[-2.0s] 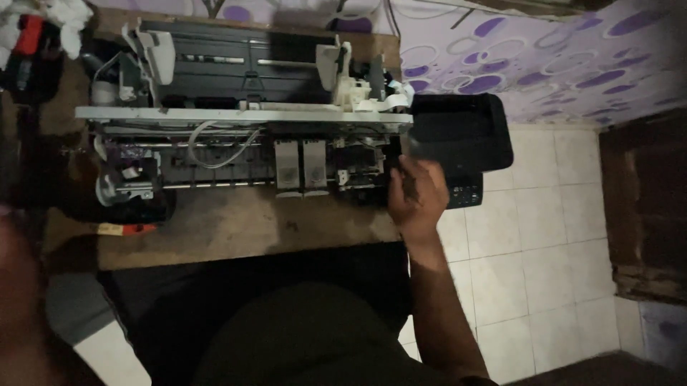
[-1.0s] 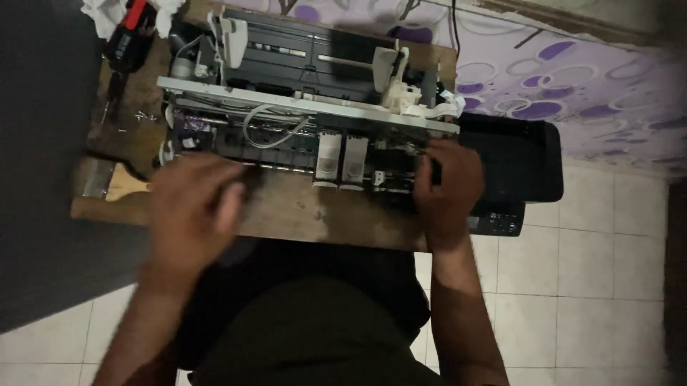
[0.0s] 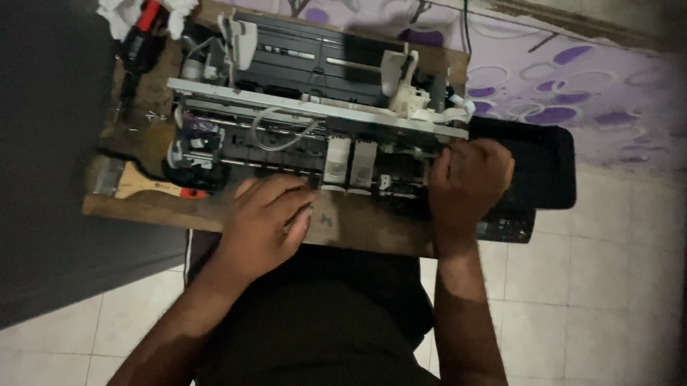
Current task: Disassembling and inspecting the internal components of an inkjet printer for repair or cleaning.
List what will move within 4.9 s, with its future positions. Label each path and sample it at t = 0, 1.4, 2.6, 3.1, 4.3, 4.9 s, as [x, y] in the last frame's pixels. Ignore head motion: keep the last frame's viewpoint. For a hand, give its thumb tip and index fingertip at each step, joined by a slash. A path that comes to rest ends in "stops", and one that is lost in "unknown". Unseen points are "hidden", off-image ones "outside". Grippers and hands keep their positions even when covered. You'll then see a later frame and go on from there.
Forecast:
left hand: [308, 209]/[315, 195] [193, 85]/[193, 63] [185, 138]/[187, 122] [173, 146]/[174, 130] [448, 125]/[452, 128] [448, 133]/[458, 113]

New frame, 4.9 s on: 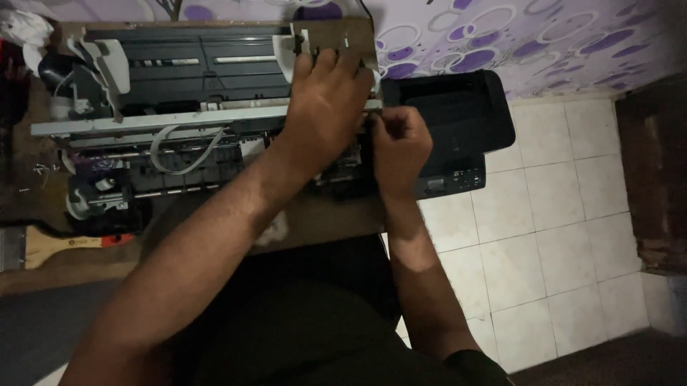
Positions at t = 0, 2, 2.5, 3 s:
right hand: [378, 118]/[383, 120] [370, 151]/[378, 136] [357, 151]/[362, 120] [348, 157]/[359, 119]

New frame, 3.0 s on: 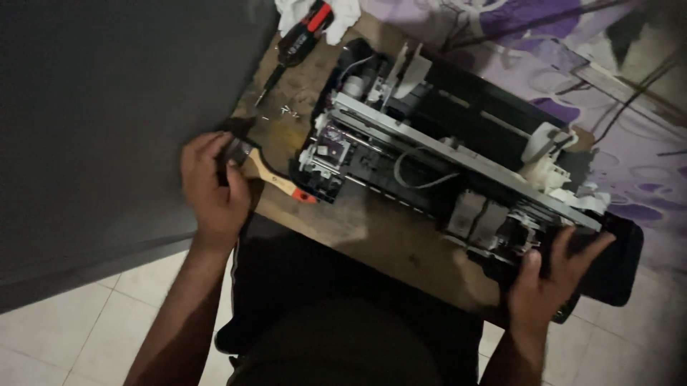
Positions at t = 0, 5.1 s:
left hand: [227, 159]/[228, 136] [272, 98]/[271, 89]
right hand: [535, 250]/[570, 227] [565, 284]/[592, 266]

